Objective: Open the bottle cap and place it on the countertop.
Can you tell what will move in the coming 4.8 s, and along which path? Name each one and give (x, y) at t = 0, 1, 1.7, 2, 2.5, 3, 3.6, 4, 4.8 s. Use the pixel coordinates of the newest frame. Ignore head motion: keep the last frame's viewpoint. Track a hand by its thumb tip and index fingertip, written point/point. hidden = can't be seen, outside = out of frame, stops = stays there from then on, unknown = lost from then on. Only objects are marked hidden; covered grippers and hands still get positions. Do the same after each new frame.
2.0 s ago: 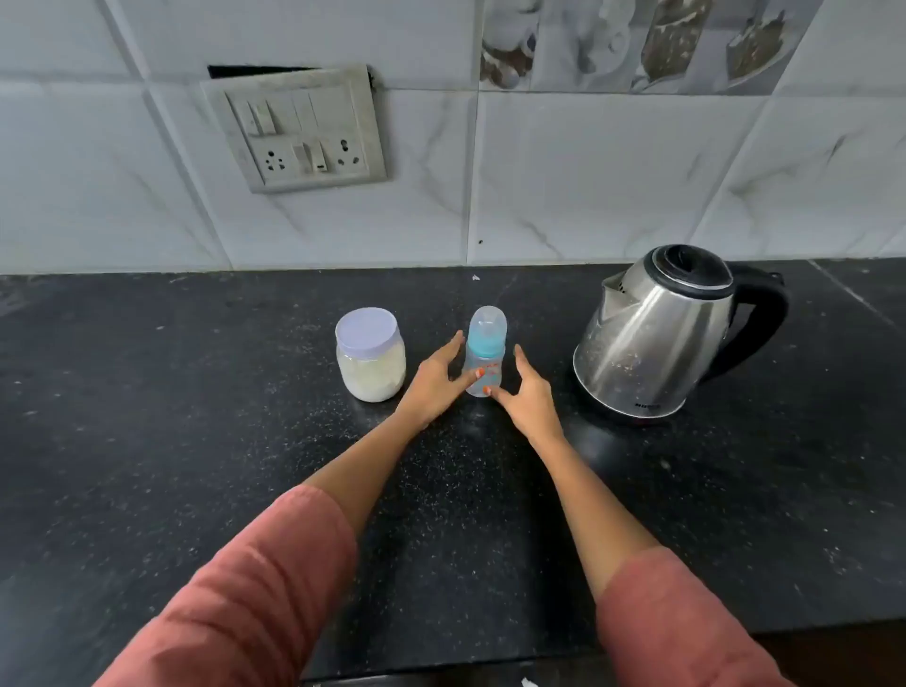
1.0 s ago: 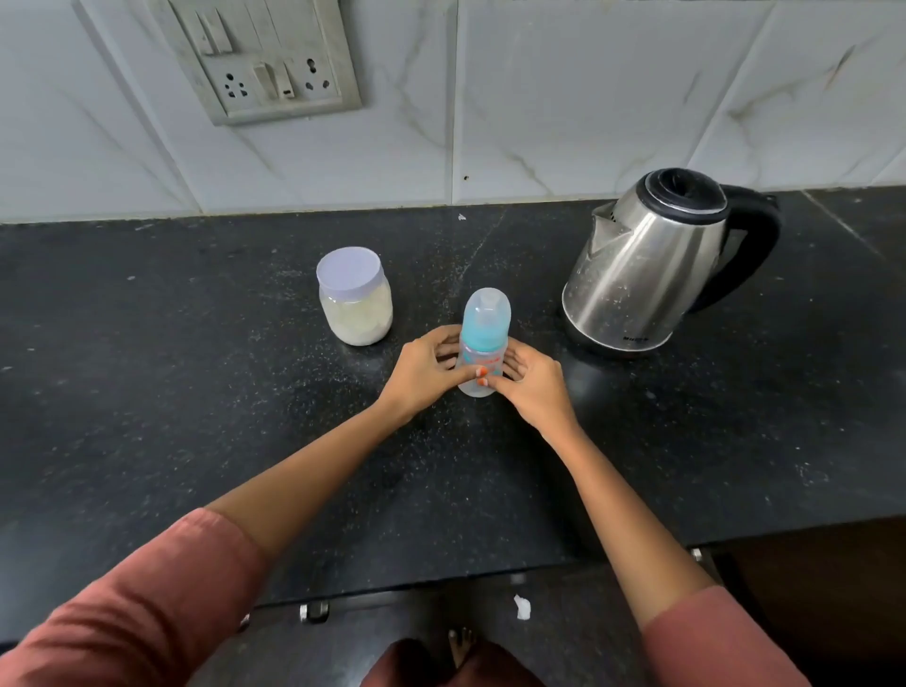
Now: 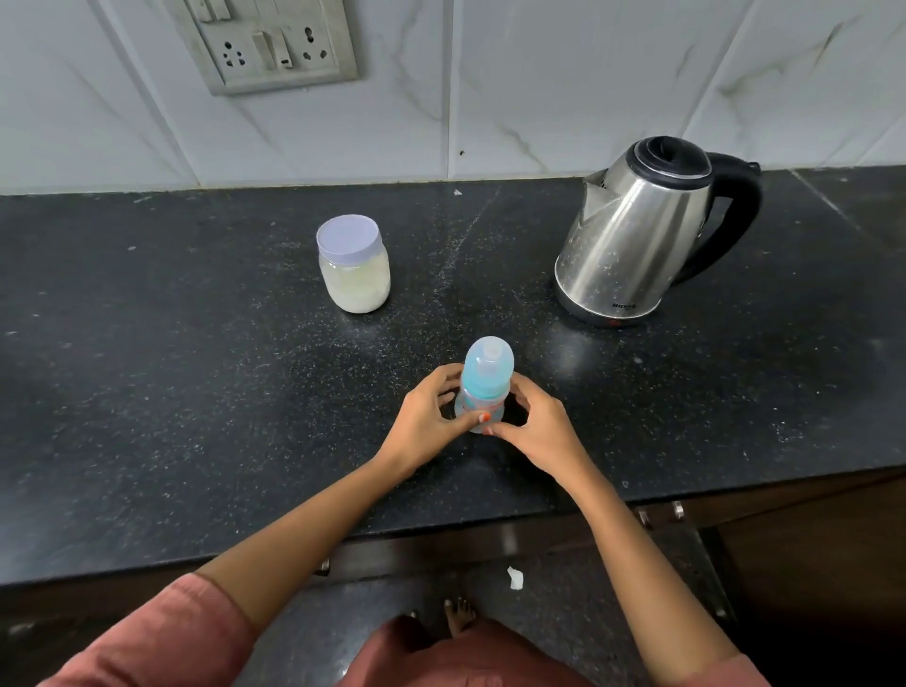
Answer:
blue bottle cap with clear dome: (487, 368) (482, 365) (480, 366) (487, 365) (486, 365) (485, 364) (486, 369) (485, 367) (582, 357)
left hand: (485, 415)/(470, 364) (502, 412)/(490, 374) (497, 415)/(485, 371) (494, 418)/(482, 366) stops
right hand: (481, 426)/(493, 370) (465, 391)/(475, 340) (473, 392)/(480, 338) (478, 391)/(460, 331) (472, 384)/(453, 348) (470, 384)/(459, 329) (484, 375)/(457, 341) (478, 378)/(461, 332) (577, 369)/(576, 326)

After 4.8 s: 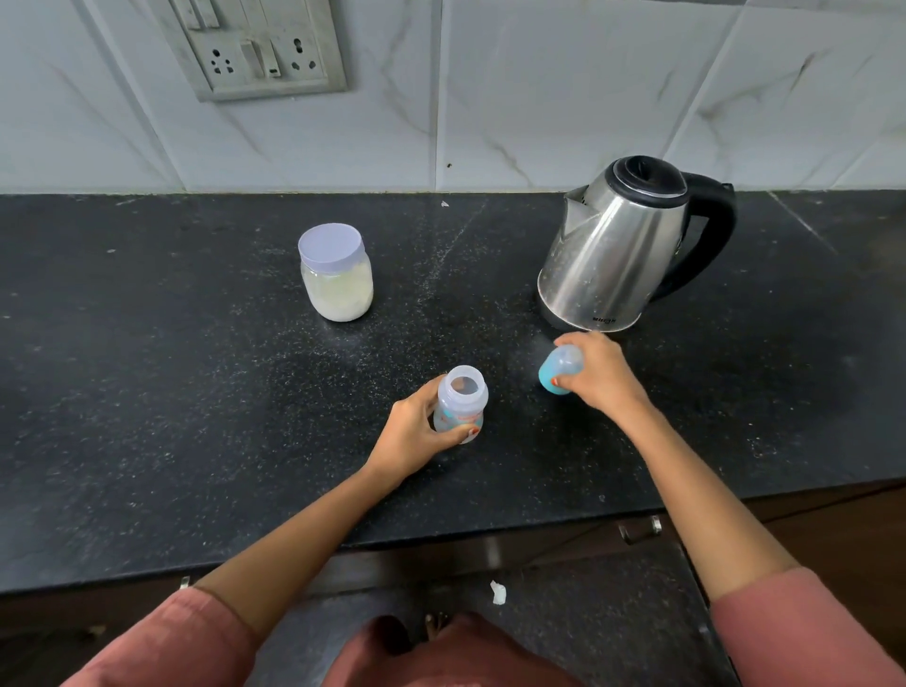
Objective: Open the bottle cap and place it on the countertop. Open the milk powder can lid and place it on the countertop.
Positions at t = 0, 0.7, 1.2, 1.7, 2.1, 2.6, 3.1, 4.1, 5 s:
clear jar of milk powder: (338, 288) (338, 288) (338, 288) (339, 287) (337, 313) (328, 392) (321, 424) (301, 426) (312, 424)
round lavender jar lid: (330, 245) (330, 245) (330, 245) (333, 245) (330, 263) (318, 348) (312, 383) (291, 382) (293, 389)
left hand: (471, 432)/(459, 376) (429, 428)/(414, 355) (334, 324)/(299, 282) (346, 310)/(320, 261) (342, 336)/(314, 275) (332, 425)/(298, 347) (326, 456)/(295, 379) (336, 433)/(307, 357) (336, 437)/(315, 366)
right hand: (556, 381)/(556, 339) (497, 332)/(495, 305) (365, 302)/(377, 253) (346, 303)/(359, 247) (343, 328)/(354, 261) (329, 415)/(348, 327) (317, 451)/(338, 357) (272, 403)/(289, 344) (311, 429)/(257, 385)

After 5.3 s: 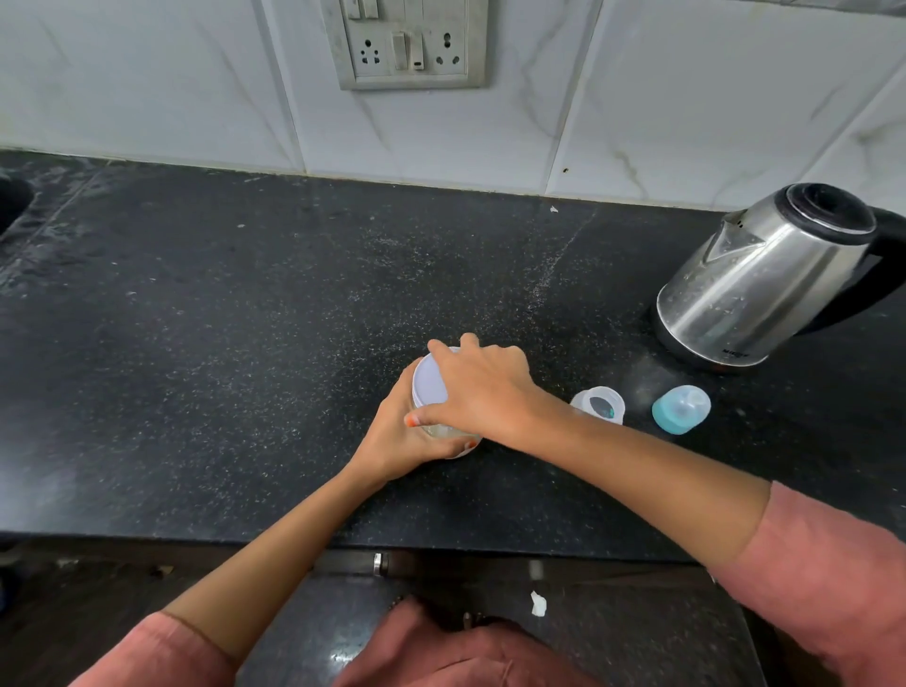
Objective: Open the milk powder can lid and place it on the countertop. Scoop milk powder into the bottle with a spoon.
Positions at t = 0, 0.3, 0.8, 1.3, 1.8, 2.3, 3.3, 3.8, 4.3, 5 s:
clear jar of milk powder: (446, 429) (447, 429) (445, 429) (448, 427) (452, 410) (453, 397) (453, 398) (448, 408) stops
round lavender jar lid: (440, 382) (441, 390) (441, 384) (443, 390) (451, 348) (462, 314) (456, 324) stops
right hand: (403, 414)/(434, 343) (442, 424)/(411, 358) (400, 391)/(441, 339) (436, 434)/(403, 357) (453, 387)/(412, 310) (455, 342)/(443, 290) (472, 329)/(462, 318) (450, 399)/(452, 388) (457, 369)/(449, 361) (462, 357)/(450, 361)

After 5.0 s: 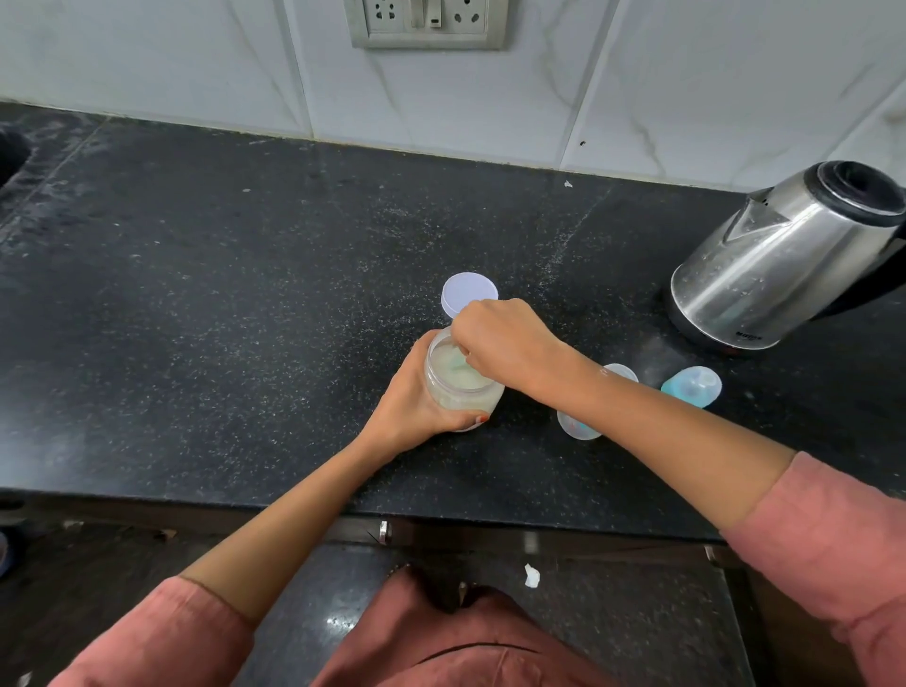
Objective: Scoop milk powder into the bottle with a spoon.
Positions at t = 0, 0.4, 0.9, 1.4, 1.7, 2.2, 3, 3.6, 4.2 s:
small pale blue measuring spoon: (460, 363) (466, 365) (474, 368) (468, 379) (472, 382) (466, 386) (470, 383) stops
right hand: (476, 329)/(463, 333) (476, 360)/(461, 362) (478, 357)/(471, 355) (473, 371)/(466, 370) (470, 377)/(464, 378) (457, 379)/(457, 383) (457, 377)/(456, 378) (470, 368)/(469, 367) (473, 366)/(470, 370)

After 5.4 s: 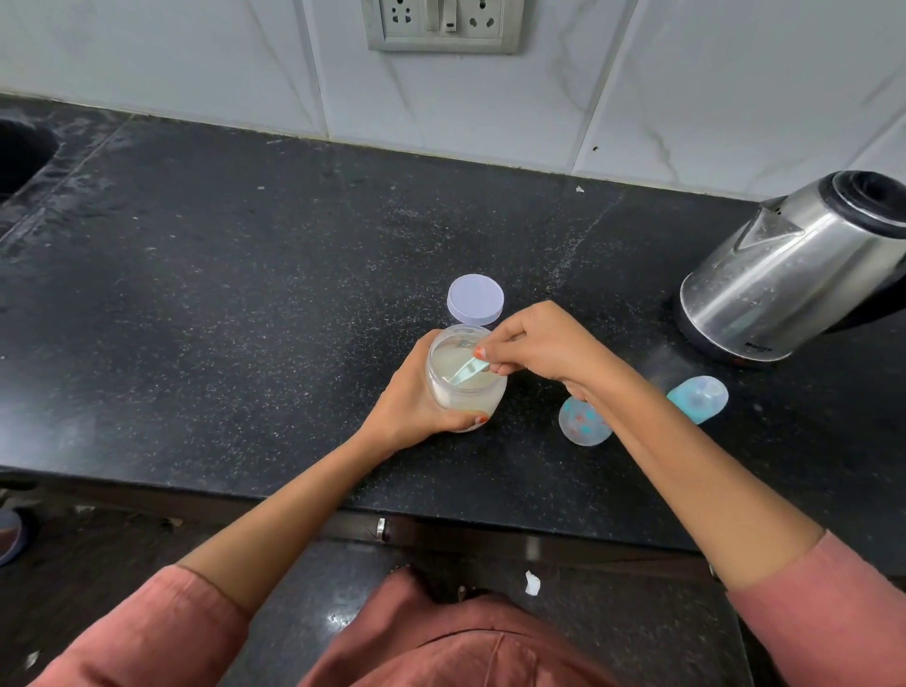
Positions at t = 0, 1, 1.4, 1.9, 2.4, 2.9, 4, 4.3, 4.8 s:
clear printed baby bottle: (585, 419) (585, 419) (585, 419) (585, 419) (591, 411) (555, 437) (411, 373) (419, 365) (428, 358)
small pale blue measuring spoon: (467, 370) (510, 356) (534, 347) (547, 340) (548, 340) (531, 353) (516, 316) (500, 312) (494, 306)
left hand: (487, 418)/(469, 338) (481, 416)/(435, 318) (528, 439)/(514, 410) (614, 443)/(580, 368) (616, 441)/(602, 382) (594, 478)/(565, 410) (442, 402)/(417, 327) (446, 392)/(430, 323) (454, 378)/(444, 324)
right hand: (475, 354)/(476, 358) (533, 342)/(529, 340) (548, 329)/(542, 326) (551, 321)/(542, 318) (548, 322)/(541, 320) (536, 335)/(530, 332) (547, 306)/(542, 303) (532, 302)/(529, 298) (519, 305)/(516, 294)

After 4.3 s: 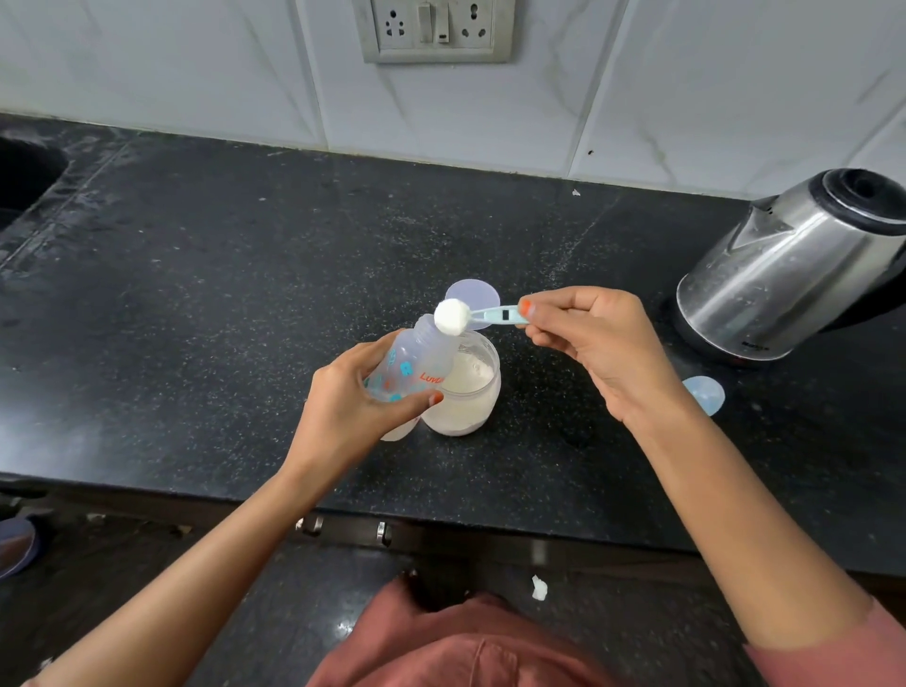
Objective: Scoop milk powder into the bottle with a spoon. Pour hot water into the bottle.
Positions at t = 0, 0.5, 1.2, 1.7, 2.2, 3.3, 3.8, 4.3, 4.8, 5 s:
clear printed baby bottle: (412, 370) (421, 362) (428, 367) (427, 368) (424, 371) (397, 369) (412, 366) (561, 344) (658, 309) (681, 300)
small pale blue measuring spoon: (481, 316) (472, 311) (469, 320) (467, 323) (474, 323) (452, 365) (470, 374) stops
left hand: (437, 395)/(421, 328) (445, 381)/(435, 329) (453, 387)/(445, 331) (453, 390)/(445, 333) (452, 395)/(444, 337) (422, 394)/(405, 337) (441, 397)/(428, 331) (593, 377)/(576, 314) (688, 331)/(663, 278) (702, 320)/(695, 266)
right hand: (519, 306)/(517, 302) (506, 309)/(503, 299) (506, 336)/(509, 334) (506, 342)/(508, 343) (515, 337)/(511, 330) (457, 364)/(456, 355) (490, 347)/(479, 339) (610, 337)/(606, 315) (850, 266)/(875, 238) outside

